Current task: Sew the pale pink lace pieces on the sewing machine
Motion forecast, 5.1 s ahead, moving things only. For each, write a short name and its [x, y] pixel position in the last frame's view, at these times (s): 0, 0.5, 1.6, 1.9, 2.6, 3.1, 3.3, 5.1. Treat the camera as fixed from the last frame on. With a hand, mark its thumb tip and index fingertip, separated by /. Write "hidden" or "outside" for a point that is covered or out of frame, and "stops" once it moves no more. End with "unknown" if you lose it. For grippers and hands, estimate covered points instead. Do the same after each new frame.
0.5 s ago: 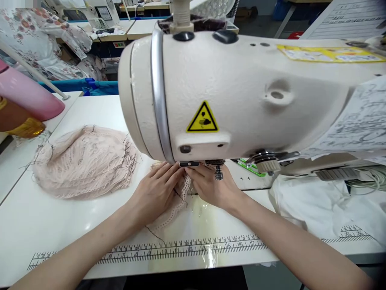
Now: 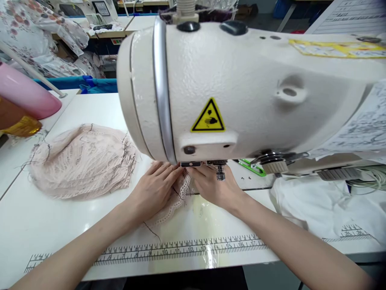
pale pink lace piece: [171, 203] [172, 201] [171, 182] [174, 182] [175, 184] [172, 186] [171, 185] [181, 182]
left hand: [174, 182]/[184, 166] [171, 181]/[183, 166] [151, 208]/[161, 200] [172, 198]/[176, 185] [172, 184]/[187, 172] [168, 184]/[184, 170] [167, 183]/[184, 169] [173, 183]/[188, 171]
right hand: [198, 174]/[186, 167] [198, 172]/[187, 167] [193, 189]/[186, 186] [190, 188]/[187, 190] [192, 179]/[188, 186] [186, 182]/[180, 185] [186, 181]/[180, 184] unknown

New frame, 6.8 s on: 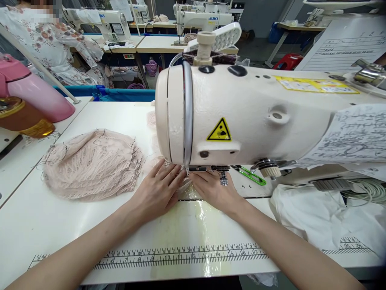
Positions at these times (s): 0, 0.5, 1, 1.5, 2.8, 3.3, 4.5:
pale pink lace piece: [184, 184] [185, 184] [184, 183] [178, 183] [173, 189] [174, 187] [181, 185]
left hand: [180, 189]/[187, 173] [181, 186]/[188, 171] [176, 184]/[185, 179] [174, 186]/[180, 183] [170, 194]/[185, 174] [173, 194]/[185, 173] [179, 193]/[189, 174]
right hand: [198, 177]/[193, 176] [198, 176]/[192, 171] [200, 177]/[193, 176] [192, 181]/[188, 183] [180, 201]/[178, 202] [183, 196]/[181, 199] [196, 180]/[193, 182]

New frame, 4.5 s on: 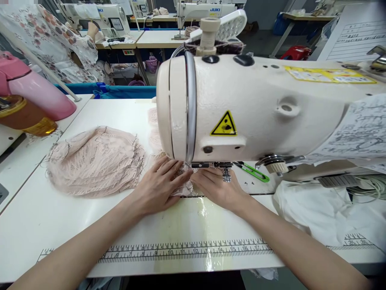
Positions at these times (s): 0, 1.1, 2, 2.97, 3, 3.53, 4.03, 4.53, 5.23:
pale pink lace piece: [183, 182] [171, 169] [163, 164] [161, 161] stops
pale pink lace piece: [96, 160] [96, 160] [96, 160] [96, 160] [96, 160] [96, 160] [96, 160] [91, 162] [87, 184]
left hand: [181, 190]/[191, 171] [176, 179]/[184, 170] [181, 181]/[189, 169] [183, 180]/[188, 170] [183, 180]/[188, 170] [183, 179]/[186, 166] [184, 181]/[187, 166] [122, 153]/[123, 158] [81, 171]/[92, 167]
right hand: [198, 177]/[196, 179] [197, 176]/[192, 181] [196, 168]/[189, 167] [191, 178]/[187, 171] [191, 178]/[187, 171] [191, 178]/[185, 168] [196, 174]/[192, 167] [198, 173]/[194, 168] [197, 169]/[195, 170]

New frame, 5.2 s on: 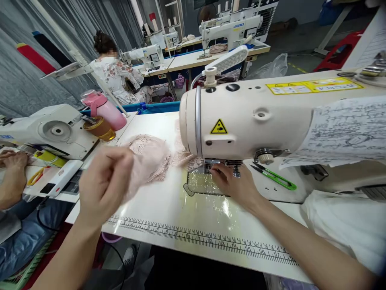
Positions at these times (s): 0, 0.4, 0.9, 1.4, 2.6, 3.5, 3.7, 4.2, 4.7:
pale pink lace piece: [138, 168] [197, 199] [200, 199] [198, 196] [200, 186] [201, 178] [198, 179] [195, 175] [195, 174]
left hand: [136, 158]/[140, 157] [199, 168]/[198, 168] [205, 194]/[212, 174] [204, 191]/[210, 169] [206, 206]/[203, 204] [204, 190]/[202, 190] [200, 187]/[202, 191] [202, 191]/[207, 186] [202, 192]/[206, 186]
right hand: [214, 169]/[212, 170] [226, 166]/[217, 167] [217, 174]/[210, 171] [221, 177]/[211, 170] [217, 180]/[210, 181] [224, 183]/[216, 183] [218, 188]/[207, 184] [213, 190]/[206, 187] [212, 186]/[207, 187]

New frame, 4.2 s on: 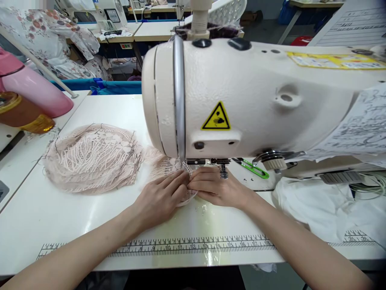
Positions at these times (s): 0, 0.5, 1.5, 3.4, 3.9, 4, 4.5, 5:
pale pink lace piece: [174, 176] [174, 174] [175, 173] [171, 172] stops
left hand: [183, 194]/[188, 187] [183, 195]/[187, 186] [187, 192]/[193, 182] [180, 182]/[187, 167] [182, 182]/[190, 167] [182, 182]/[190, 166] [177, 179]/[186, 175] [176, 180]/[185, 170]
right hand: [195, 190]/[187, 187] [194, 187]/[188, 187] [197, 180]/[191, 177] [196, 174]/[186, 174] [196, 174]/[189, 169] [196, 174]/[189, 168] [197, 173]/[190, 175] [187, 179]/[186, 183]

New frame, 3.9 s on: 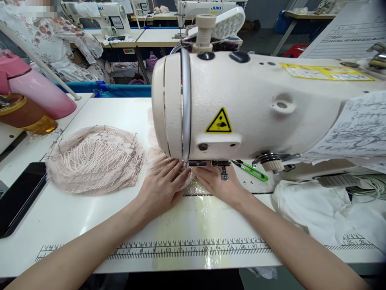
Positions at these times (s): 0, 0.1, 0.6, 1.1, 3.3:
left hand: [183, 184]/[191, 169] [183, 184]/[191, 168] [178, 181]/[187, 177] [177, 182]/[186, 172] [180, 184]/[189, 172]
right hand: [196, 176]/[190, 171] [197, 176]/[190, 170] [197, 175]/[190, 177] [188, 181]/[186, 185] [199, 174]/[193, 175]

